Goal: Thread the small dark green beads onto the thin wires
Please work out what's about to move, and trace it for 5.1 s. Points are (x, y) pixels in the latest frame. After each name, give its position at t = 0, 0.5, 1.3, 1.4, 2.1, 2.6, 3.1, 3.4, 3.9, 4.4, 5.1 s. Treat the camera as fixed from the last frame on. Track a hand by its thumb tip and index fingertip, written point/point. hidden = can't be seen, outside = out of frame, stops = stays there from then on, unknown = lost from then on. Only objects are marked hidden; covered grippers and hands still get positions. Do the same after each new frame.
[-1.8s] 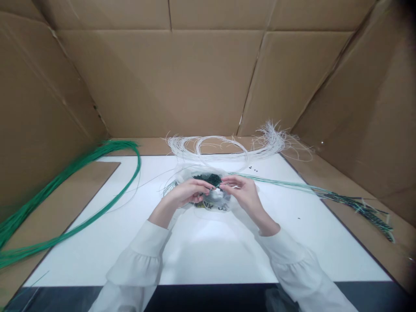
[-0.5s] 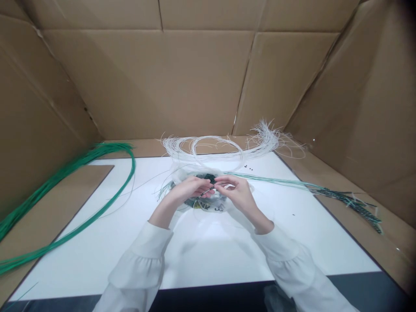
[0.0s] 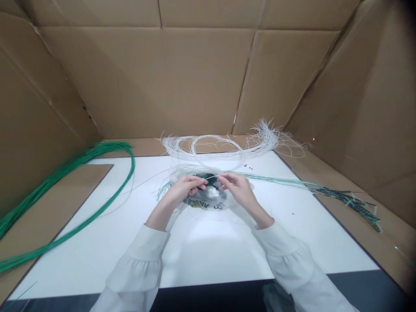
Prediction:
right hand: (217, 181)/(214, 182) (213, 194)/(211, 202) (217, 182)/(214, 181) (217, 181)/(215, 180) (221, 178)/(219, 175) stops

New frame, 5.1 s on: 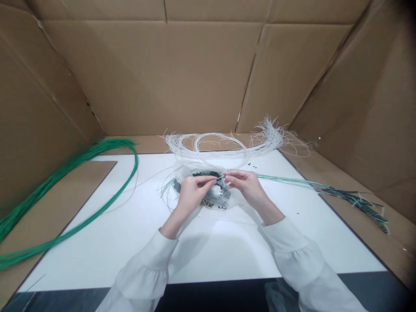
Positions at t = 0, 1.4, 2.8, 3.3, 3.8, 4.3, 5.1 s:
left hand: (216, 182)/(218, 180) (216, 183)/(218, 181) (218, 183)/(218, 176) (218, 183)/(219, 178) (213, 173)/(217, 180) (218, 186)/(217, 185) (212, 183)/(213, 186)
right hand: (225, 178)/(224, 176) (225, 179)/(223, 176) (223, 180)/(224, 173) (222, 181)/(223, 174) (222, 184)/(220, 176) (218, 186)/(216, 179) (220, 189)/(214, 188)

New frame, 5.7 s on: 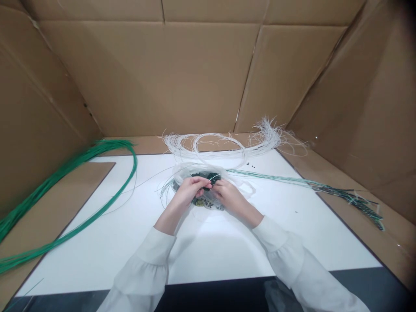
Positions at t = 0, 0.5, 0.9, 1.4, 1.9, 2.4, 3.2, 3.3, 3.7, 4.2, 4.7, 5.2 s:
right hand: (212, 191)/(209, 193) (218, 190)/(215, 192) (222, 189)/(216, 193) (220, 189)/(219, 192) (223, 181)/(219, 181) (222, 178)/(221, 176) (226, 177)/(227, 172) (225, 178)/(226, 172) (226, 177)/(227, 173) (226, 178)/(228, 172) (226, 177)/(228, 171) (223, 181)/(224, 174)

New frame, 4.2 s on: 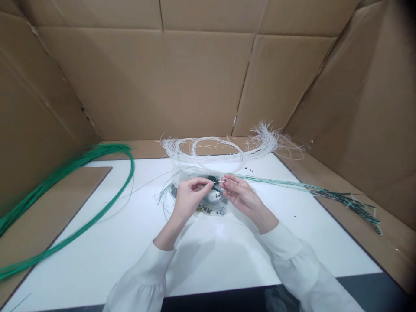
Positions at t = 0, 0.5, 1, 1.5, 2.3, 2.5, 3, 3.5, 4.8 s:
left hand: (213, 185)/(212, 185) (214, 188)/(214, 187) (215, 188)/(216, 189) (217, 190)/(219, 190) (212, 188)/(218, 192) (212, 184)/(216, 193) (210, 187)/(210, 191) (211, 186)/(209, 188) (213, 183)/(213, 183)
right hand: (225, 182)/(226, 177) (225, 182)/(227, 175) (222, 185)/(222, 178) (219, 188)/(220, 181) (216, 192)/(218, 192) (214, 193)/(217, 194) (217, 194)/(213, 194) (222, 195)/(218, 199) (229, 179)/(228, 176)

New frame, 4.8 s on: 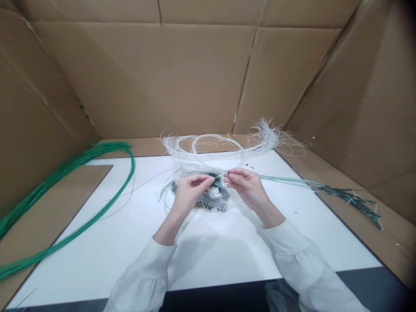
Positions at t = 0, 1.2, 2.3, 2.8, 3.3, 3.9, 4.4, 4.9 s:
pair of thin green and white wires: (218, 177) (219, 177) (218, 183) (219, 183) (218, 183) (219, 185) stops
small dark green bead: (227, 173) (227, 173) (220, 182) (221, 181) (221, 181) (219, 185) hidden hidden
left hand: (214, 180)/(214, 180) (214, 181)/(214, 181) (217, 187)/(218, 188) (217, 187)/(217, 189) (216, 187)/(217, 188) (218, 188)/(219, 188) (218, 190)/(218, 191) (219, 192)/(220, 191)
right hand: (229, 176)/(229, 173) (230, 177)/(229, 173) (223, 185)/(221, 177) (223, 183)/(223, 177) (223, 184)/(221, 178) (221, 185)/(219, 180) (218, 189)/(219, 191) (219, 188)/(221, 192)

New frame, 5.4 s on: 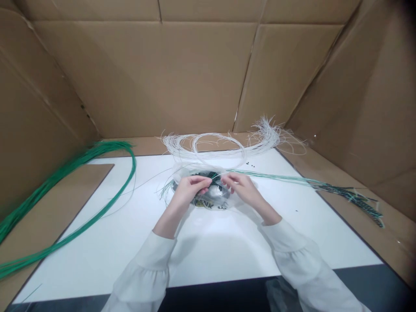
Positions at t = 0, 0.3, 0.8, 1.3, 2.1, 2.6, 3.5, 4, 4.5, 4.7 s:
right hand: (222, 180)/(220, 186) (223, 189)/(222, 194) (225, 179)/(225, 177) (231, 174)/(230, 170) (232, 174)/(231, 170) (230, 175)/(229, 171) (232, 175)/(232, 171) (233, 175)/(232, 172) (231, 176)/(230, 173) (227, 180)/(226, 178)

